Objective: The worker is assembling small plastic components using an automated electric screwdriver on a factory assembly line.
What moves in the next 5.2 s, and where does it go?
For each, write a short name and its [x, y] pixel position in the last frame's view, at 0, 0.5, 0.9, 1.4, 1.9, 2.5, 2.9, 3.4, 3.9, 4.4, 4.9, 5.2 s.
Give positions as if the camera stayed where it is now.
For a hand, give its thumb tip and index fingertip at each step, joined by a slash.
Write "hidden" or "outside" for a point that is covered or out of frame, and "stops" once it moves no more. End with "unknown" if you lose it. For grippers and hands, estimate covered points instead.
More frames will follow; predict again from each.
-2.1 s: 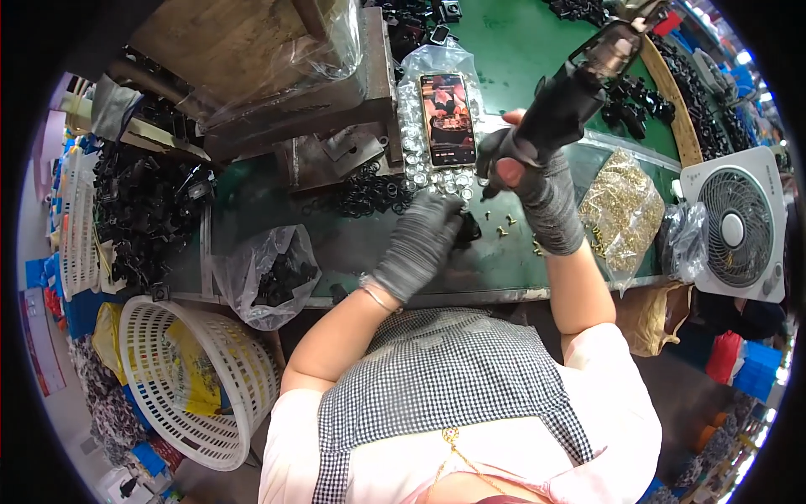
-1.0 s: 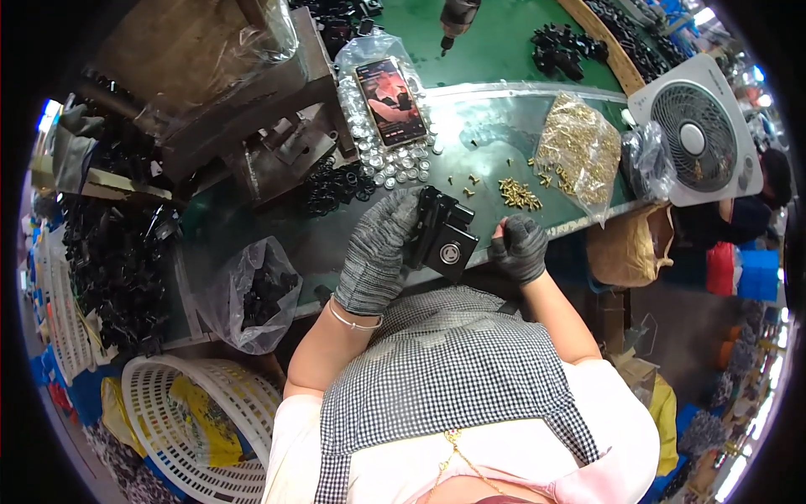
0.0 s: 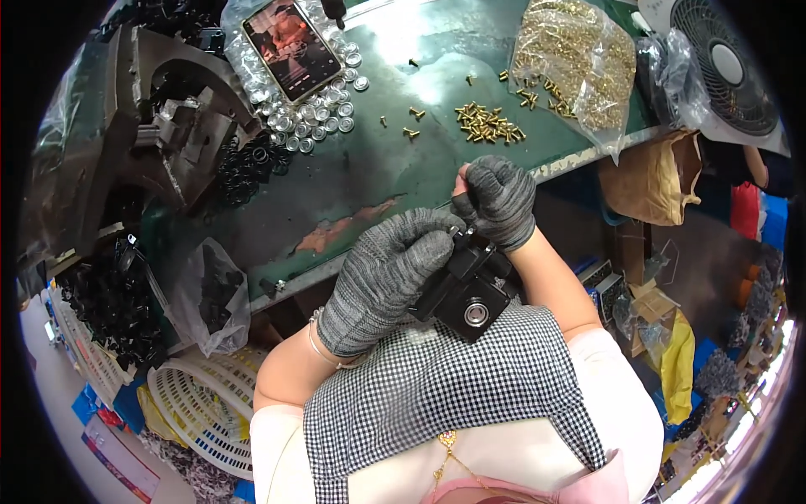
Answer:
black plastic latch housing: [469, 287] [468, 287] [408, 204] [402, 168] hidden hidden hidden hidden hidden hidden hidden hidden
left hand: [450, 239]/[460, 225] [447, 240]/[455, 224] [377, 184]/[370, 177] [428, 118]/[415, 105] [556, 63]/[530, 50] [555, 68]/[528, 57] [547, 71]/[520, 60] [530, 76]/[505, 65] [516, 79]/[492, 69] [529, 47]/[511, 37] [525, 31]/[508, 22] [500, 90]/[482, 80]

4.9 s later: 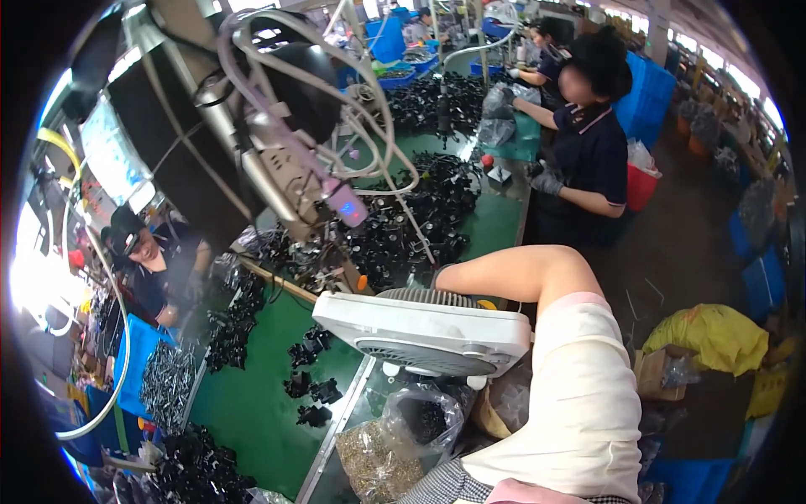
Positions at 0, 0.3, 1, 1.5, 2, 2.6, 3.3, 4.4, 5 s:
orange-handled screwdriver: hidden hidden [358, 479] outside outside outside outside outside outside
left hand: [355, 458]/[348, 454] [372, 490]/[365, 486] outside outside outside outside outside outside outside
right hand: [415, 293]/[410, 290] [451, 276]/[446, 271] [364, 492]/[355, 464] outside outside outside outside outside outside

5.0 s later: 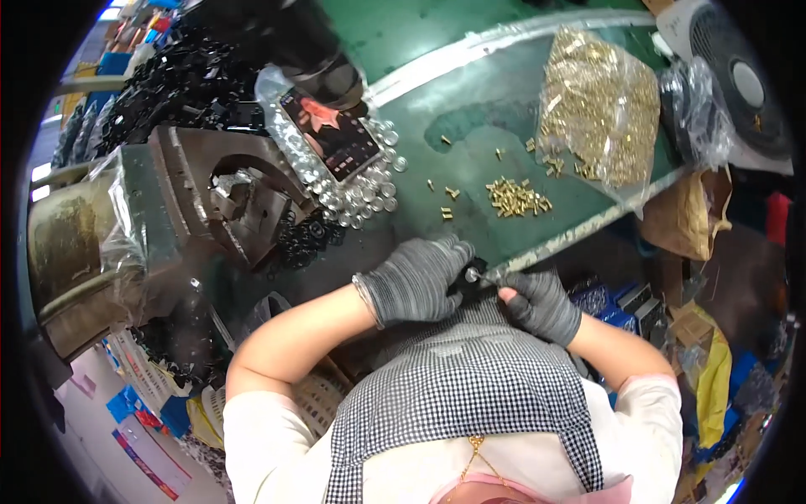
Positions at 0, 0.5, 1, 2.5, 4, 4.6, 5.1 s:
orange-handled screwdriver: [501, 289] [495, 279] [490, 288] hidden hidden [713, 121] [713, 121]
black plastic latch housing: [470, 276] [464, 277] [463, 277] [457, 259] [465, 251] [470, 239] [486, 231]
left hand: [455, 297]/[462, 260] [455, 297]/[461, 256] [451, 295]/[456, 262] [455, 282]/[451, 236] [476, 275]/[461, 234] [493, 263]/[466, 211] [508, 244]/[476, 213]
right hand: [501, 296]/[493, 285] [505, 282]/[513, 280] [493, 293]/[499, 290] [698, 209]/[701, 204] [691, 93]/[687, 88] [517, 238]/[500, 230] [494, 245]/[492, 230]

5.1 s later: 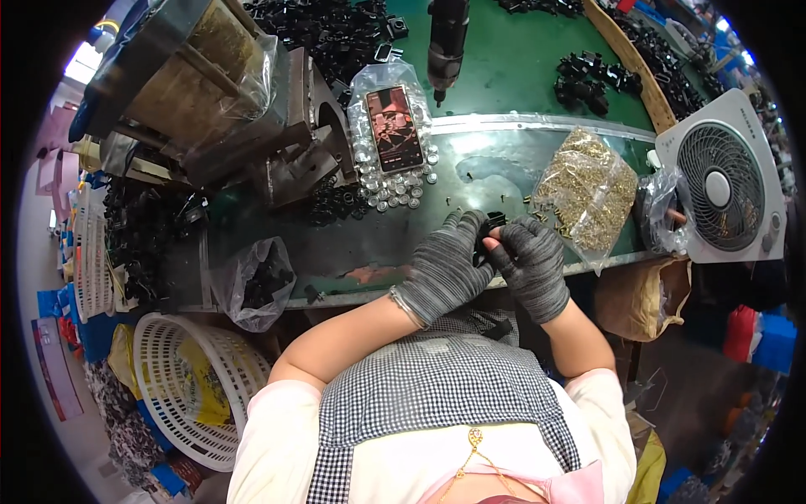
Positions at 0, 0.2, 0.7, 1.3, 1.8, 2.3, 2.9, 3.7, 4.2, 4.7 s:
black plastic latch housing: [486, 236] [500, 235] [464, 243] [407, 249] [395, 278] [374, 265] [379, 262] [323, 237] [308, 174] [308, 170]
left hand: [498, 252]/[481, 225] [503, 261]/[491, 232] [466, 264]/[461, 224] [394, 277]/[386, 245] [382, 279]/[386, 272] [380, 291]/[364, 271] [380, 286]/[363, 266] [344, 246]/[321, 222] [318, 175]/[293, 165] [317, 172]/[291, 162]
right hand: [490, 246]/[492, 233] [497, 252]/[504, 248] [671, 271]/[668, 270] [541, 316]/[542, 321] [481, 339]/[484, 340] [514, 321]/[513, 317] [454, 157]/[450, 151] [364, 224]/[328, 205] [370, 208]/[327, 181] [388, 214]/[350, 190]

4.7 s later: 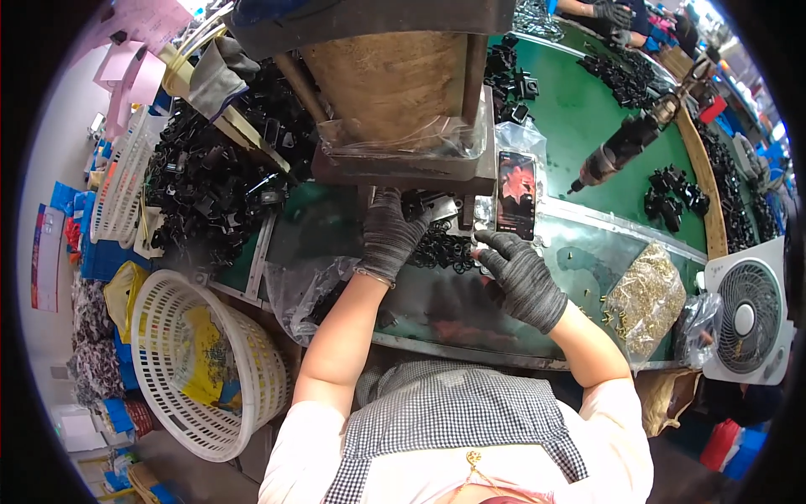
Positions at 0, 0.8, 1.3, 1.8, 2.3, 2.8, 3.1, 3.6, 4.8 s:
black plastic latch housing: hidden hidden hidden [276, 185] [449, 291] [445, 279] [422, 205] [415, 195] [412, 201]
black plastic latch housing: hidden hidden [297, 204] [327, 229] stops
left hand: [427, 207]/[402, 185] [331, 216]/[316, 199] [296, 185]/[276, 167] [288, 191]/[268, 175] [447, 315]/[439, 295] [448, 295]/[439, 276] [433, 234]/[418, 213] [425, 199]/[409, 188] [421, 248]/[421, 231]
right hand: [491, 278]/[474, 246] [638, 232]/[632, 222] [541, 267]/[540, 256] [522, 286]/[514, 277] [474, 270]/[471, 264] [461, 278]/[451, 257] [451, 262]/[435, 222] [439, 327]/[425, 306] [449, 321]/[447, 312]

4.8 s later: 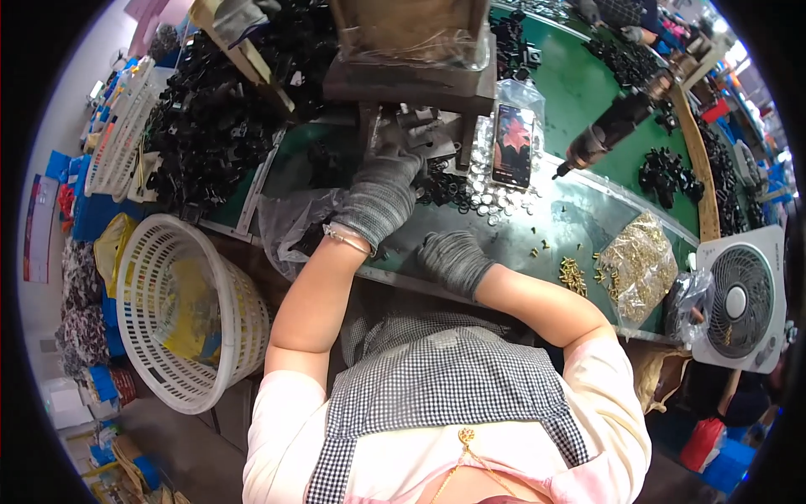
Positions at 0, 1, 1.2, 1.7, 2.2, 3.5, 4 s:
black electric screwdriver: [615, 123] [615, 123] [615, 123] [615, 123] [615, 123] [596, 164] [623, 182]
black plastic latch housing: [409, 145] [485, 252] [485, 252] [495, 256] [495, 255] [520, 254] [521, 236]
left hand: [415, 185]/[416, 168] [371, 255]/[383, 242] [398, 234]/[400, 222] [503, 253]/[506, 241] [504, 256]/[504, 245] [527, 241]/[533, 227] [499, 200]/[494, 170]
right hand: [439, 265]/[437, 257] [563, 219]/[559, 210] [559, 226]/[555, 217] [517, 260]/[512, 253] [516, 256]/[512, 252] [573, 184]/[559, 167] [541, 227]/[542, 189]

